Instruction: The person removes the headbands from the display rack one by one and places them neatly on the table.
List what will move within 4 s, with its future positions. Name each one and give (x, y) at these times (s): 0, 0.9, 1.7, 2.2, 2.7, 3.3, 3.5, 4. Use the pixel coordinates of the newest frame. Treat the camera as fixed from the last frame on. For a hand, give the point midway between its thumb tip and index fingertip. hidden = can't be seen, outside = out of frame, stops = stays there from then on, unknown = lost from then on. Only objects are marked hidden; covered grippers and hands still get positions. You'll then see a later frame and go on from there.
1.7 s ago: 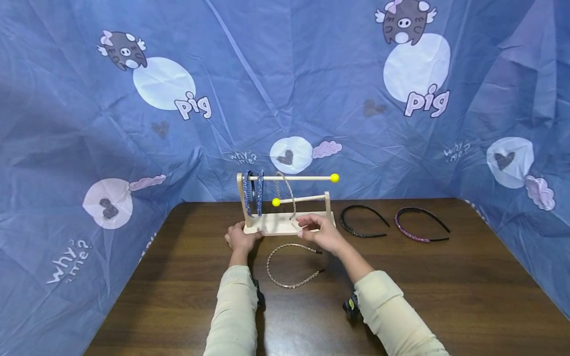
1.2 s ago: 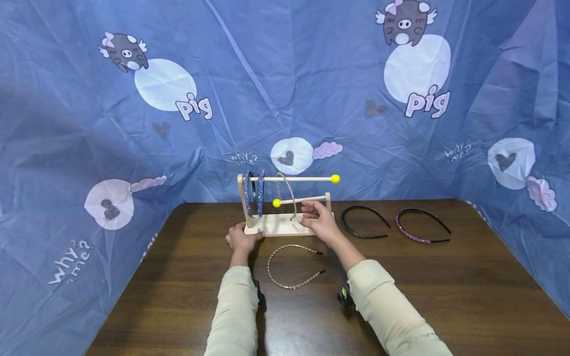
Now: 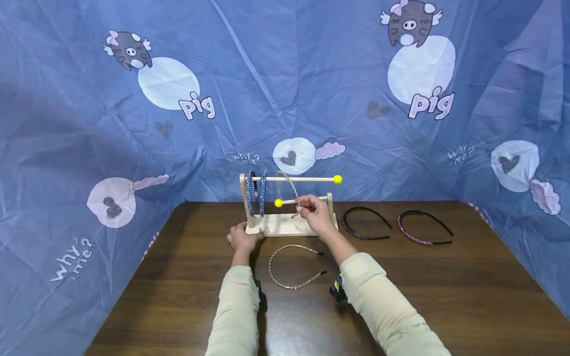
thin gold beaded headband: (289, 193) (303, 169) (337, 161) (357, 168) (358, 182) (351, 217) (351, 221) (356, 234)
right hand: (294, 203) (303, 188) (331, 181) (348, 189) (349, 206) (343, 233) (342, 239) (343, 254)

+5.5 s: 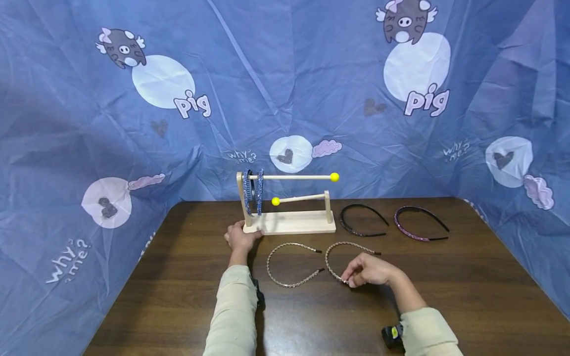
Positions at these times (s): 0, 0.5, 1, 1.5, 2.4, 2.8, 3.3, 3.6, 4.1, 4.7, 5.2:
blue sparkly headband: (259, 192) (259, 192) (259, 192) (259, 192) (259, 192) (259, 192) (259, 192) (259, 193) (264, 192) (269, 184) (280, 177)
right hand: (343, 279) (343, 278) (338, 269) (317, 243) (285, 211) (271, 205) (261, 202) (261, 203) (263, 199) (270, 195) (281, 189)

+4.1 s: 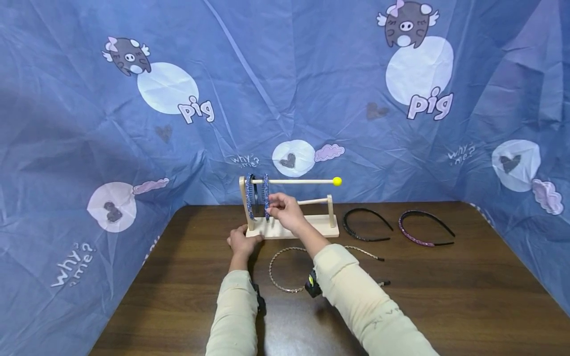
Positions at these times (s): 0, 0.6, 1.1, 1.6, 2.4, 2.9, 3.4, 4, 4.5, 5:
blue sparkly headband: (266, 196) (271, 188) (283, 181) (294, 175) (312, 175) (331, 170) (341, 166) (357, 162) (366, 174) (377, 193)
right hand: (266, 203) (273, 198) (284, 192) (295, 189) (314, 189) (330, 184) (341, 182) (353, 178) (362, 189) (373, 205)

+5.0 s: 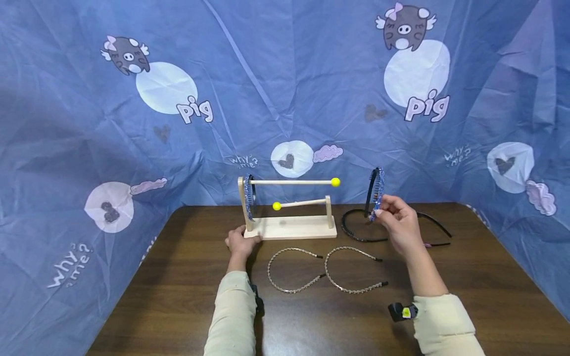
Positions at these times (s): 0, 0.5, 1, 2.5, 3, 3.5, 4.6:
blue sparkly headband: (375, 194) (387, 213) (397, 232) (417, 271) stops
right hand: (371, 205) (378, 221) (387, 240) (396, 280) (397, 277) (371, 255) (312, 227)

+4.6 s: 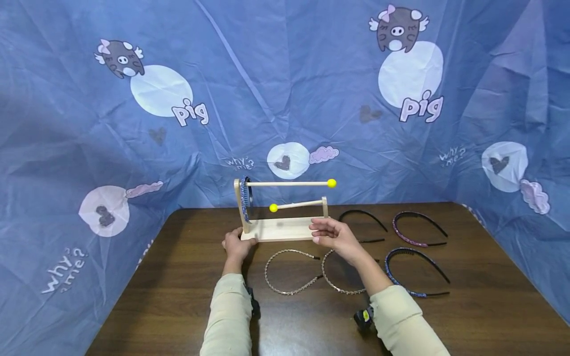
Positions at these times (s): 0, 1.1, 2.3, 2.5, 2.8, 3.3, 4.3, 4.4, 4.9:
blue sparkly headband: (246, 199) (246, 199) (255, 200) (256, 196) (258, 185) (274, 180) (315, 167) (320, 166) (338, 164)
right hand: (310, 228) (263, 213) (256, 216) (257, 213) (260, 206) (275, 200) (312, 193) (316, 193) (332, 191)

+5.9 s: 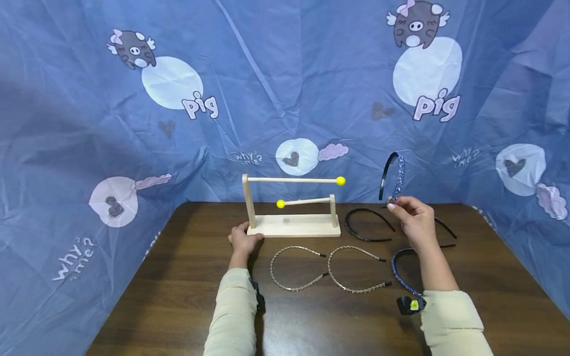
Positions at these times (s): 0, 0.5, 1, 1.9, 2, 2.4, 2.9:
blue sparkly headband: (394, 178) (416, 199) (434, 215) (480, 251) (483, 256) (481, 270) (483, 275)
right hand: (382, 203) (407, 220) (426, 239) (472, 269) (475, 273) (473, 283) (468, 289)

